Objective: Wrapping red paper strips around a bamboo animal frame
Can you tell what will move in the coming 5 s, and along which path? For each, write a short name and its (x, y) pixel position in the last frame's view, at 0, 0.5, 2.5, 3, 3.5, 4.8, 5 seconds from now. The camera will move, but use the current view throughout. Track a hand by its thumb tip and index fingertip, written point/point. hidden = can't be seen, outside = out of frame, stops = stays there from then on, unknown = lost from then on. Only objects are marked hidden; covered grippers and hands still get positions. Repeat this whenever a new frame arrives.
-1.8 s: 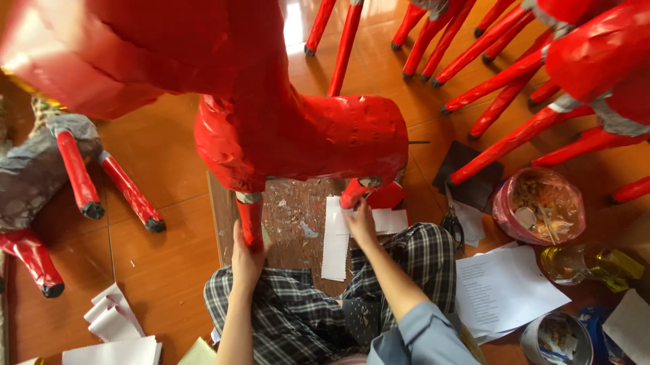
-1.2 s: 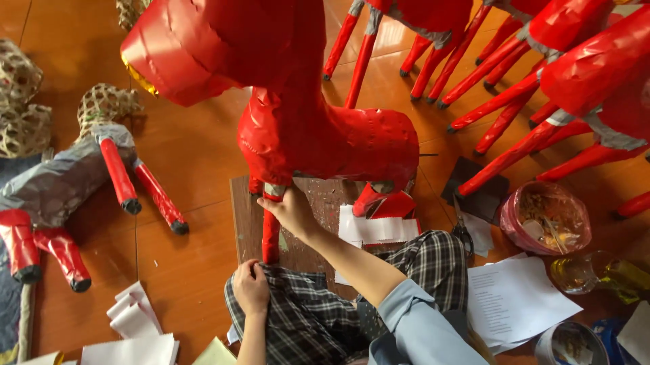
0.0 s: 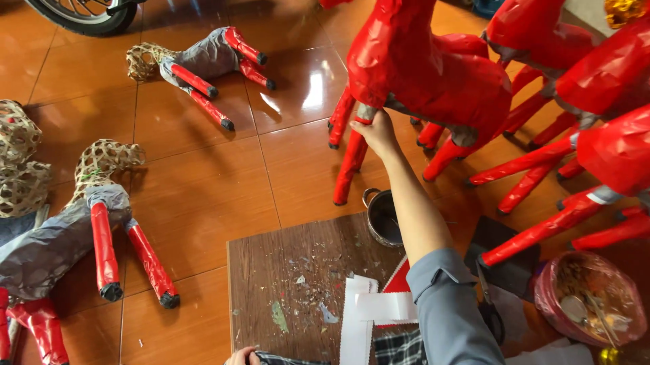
red paper-covered horse: (427, 79) (429, 95) (437, 95) stops
bamboo horse frame with red legs: (56, 245) (56, 245) (65, 218) (148, 243) (193, 260) stops
thin glue brush: hidden hidden hidden hidden (421, 235) (289, 314) (297, 305)
left hand: (250, 352)/(254, 348) (248, 350)/(253, 346) outside/(20, 280) outside/(205, 364) outside/(252, 364) (284, 291)/(281, 271) (287, 291)/(283, 271)

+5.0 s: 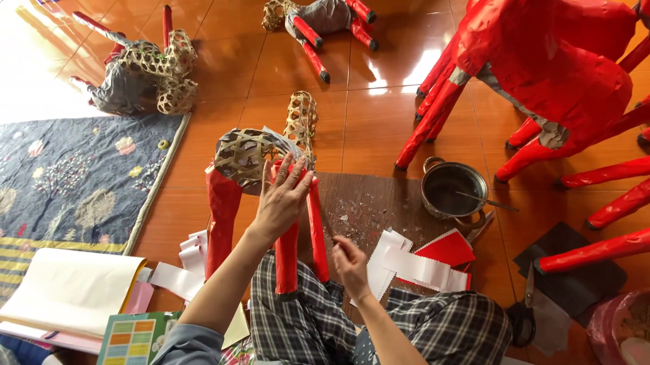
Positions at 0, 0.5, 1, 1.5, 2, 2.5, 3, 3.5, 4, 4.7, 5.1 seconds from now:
bamboo horse frame with red legs: (264, 167) (266, 163) (260, 166) (250, 163) (244, 164) (242, 168) (241, 168) (241, 168) (255, 163) stops
thin glue brush: (328, 225) (398, 235) hidden hidden hidden hidden hidden hidden hidden (470, 217) (470, 217)
red paper strip with white back: (382, 266) (382, 266) (382, 266) (382, 266) (382, 266) (382, 266) (382, 266) (382, 266) (382, 266) (377, 262) (371, 255)
curled white-backed paper strip: (424, 270) (424, 270) (424, 270) (424, 270) (424, 270) (424, 270) (424, 270) (424, 270) (424, 270) (415, 266) (451, 268)
left hand: (313, 187)/(314, 173) (302, 196)/(296, 171) (280, 261)/(290, 249) (283, 261)/(288, 252) (280, 261)/(285, 255) (276, 267)/(283, 259) (275, 269)/(282, 260) (278, 264)/(284, 256) (320, 288)/(331, 281) (365, 292)/(357, 275) (363, 282)/(358, 279)
right hand: (336, 251)/(329, 241) (402, 228)/(404, 217) (345, 214)/(336, 210) (290, 178)/(292, 180) (262, 183)/(278, 167) (268, 177)/(282, 160) (268, 180)/(272, 180) (272, 168)/(270, 171) (375, 297)/(371, 285) (417, 266)/(418, 256) (441, 244)/(442, 246)

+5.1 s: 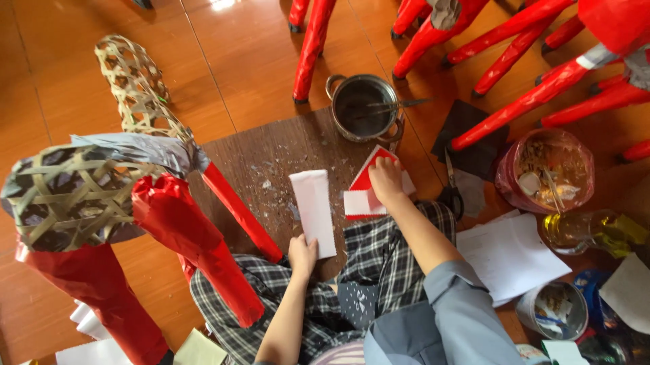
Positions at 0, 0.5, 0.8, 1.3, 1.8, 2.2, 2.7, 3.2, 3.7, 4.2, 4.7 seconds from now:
thin glue brush: (397, 135) (397, 135) (389, 137) (335, 165) (295, 186) (325, 252) (330, 227) (304, 192) (358, 142) hidden hidden
red paper strip with white back: (313, 213) (304, 211) (297, 211) (295, 204) (299, 204) (299, 202) (299, 206) (300, 214) (300, 214) (314, 259) outside
left hand: (315, 240)/(309, 239) (296, 236)/(298, 233) (293, 228)/(296, 228) (305, 221)/(302, 222) (314, 224)/(315, 224) (313, 227)/(313, 229) (310, 232)/(309, 232) (312, 240)/(310, 239) (309, 240)/(312, 232) (315, 252)/(318, 246) outside/(300, 364)
right hand: (374, 170)/(375, 172) (398, 118)/(394, 112) (392, 132)/(401, 129) (347, 177)/(341, 185) (321, 204)/(308, 194) (350, 274)/(338, 262) (360, 254)/(346, 236) (328, 218)/(314, 203) (364, 145)/(354, 146) (326, 276)/(325, 273) outside/(377, 351)

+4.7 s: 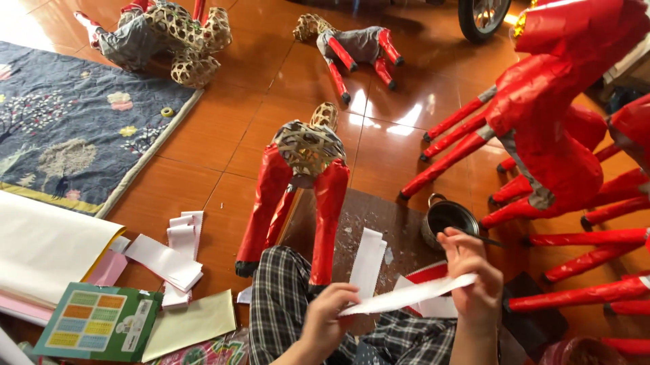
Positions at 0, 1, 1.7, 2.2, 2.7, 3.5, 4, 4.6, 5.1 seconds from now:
thin glue brush: hidden hidden hidden hidden (474, 251) (474, 251) (457, 243) (439, 235) (401, 248)
red paper strip with white back: (408, 295) (296, 174) (300, 171) (299, 177) (306, 177) stops
left hand: (363, 310)/(360, 303) (252, 163)/(257, 170) (259, 147)/(275, 167) (245, 169)/(260, 174) (318, 292)/(339, 303) (359, 272)/(359, 272) (357, 269)/(361, 270) (365, 274)/(360, 270) (362, 272)/(354, 273)
right hand: (470, 278)/(450, 278) (343, 179)/(340, 187) (345, 172)/(312, 190) (346, 180)/(314, 192) (359, 286)/(364, 269) (360, 280)/(364, 268) (487, 243)/(485, 230) (442, 253)/(441, 250) (415, 262)/(410, 256)

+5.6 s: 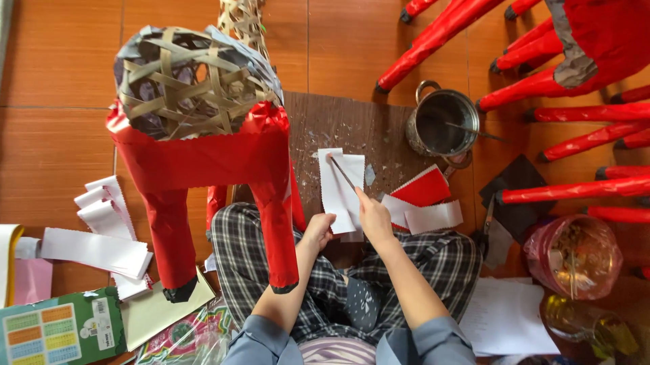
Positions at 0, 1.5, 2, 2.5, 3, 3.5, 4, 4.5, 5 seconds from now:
thin glue brush: (346, 176) (355, 174) (339, 173) (460, 170) stops
red paper strip with white back: (335, 191) (337, 192) (335, 188) (354, 189) (340, 261) (184, 147) (192, 161) (187, 163) (186, 158)
left hand: (339, 214)/(336, 214) (338, 225)/(336, 221) (326, 233)/(337, 222) (348, 217)/(347, 217) (319, 298)/(316, 302) (52, 159)/(30, 113) (92, 164)/(93, 123) (82, 159)/(81, 121) (84, 147)/(89, 121)
right hand: (363, 206)/(355, 190) (371, 206)/(365, 187) (359, 204)/(351, 192) (452, 168)/(446, 159) (367, 233)/(370, 234) (299, 127)/(296, 127) (280, 147)/(273, 127) (273, 154)/(267, 130) (253, 154)/(270, 119)

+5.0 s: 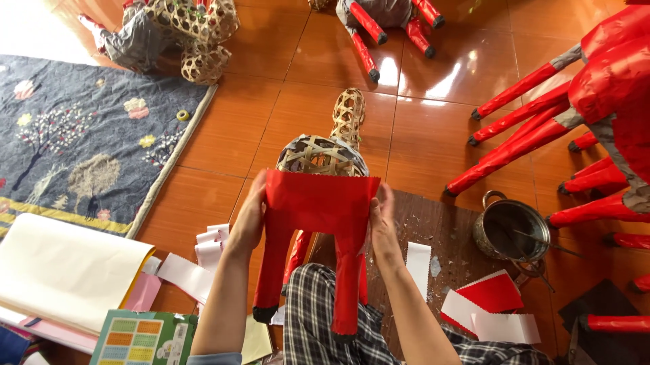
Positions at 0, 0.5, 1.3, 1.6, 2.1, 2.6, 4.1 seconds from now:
thin glue brush: (533, 274) (533, 274) (533, 274) (533, 274) (533, 274) (533, 274) (434, 260)
red paper strip with white back: (321, 198) (320, 196) (317, 191) (329, 185) stops
red paper strip with white back: (417, 272) (417, 272) (417, 272) (417, 272) (412, 276) (410, 268) (398, 275)
left hand: (262, 183)/(264, 170) (268, 173)/(283, 193) (253, 175)/(268, 176) (242, 211)/(255, 208) (396, 328)/(403, 325) (404, 285)/(405, 287) (400, 287)/(399, 287)
right hand: (372, 197)/(378, 183) (367, 195)/(367, 179) (378, 203)/(379, 174) (404, 281)/(404, 266) (417, 308)/(416, 300) (406, 300)/(408, 291) (456, 282)/(449, 272)

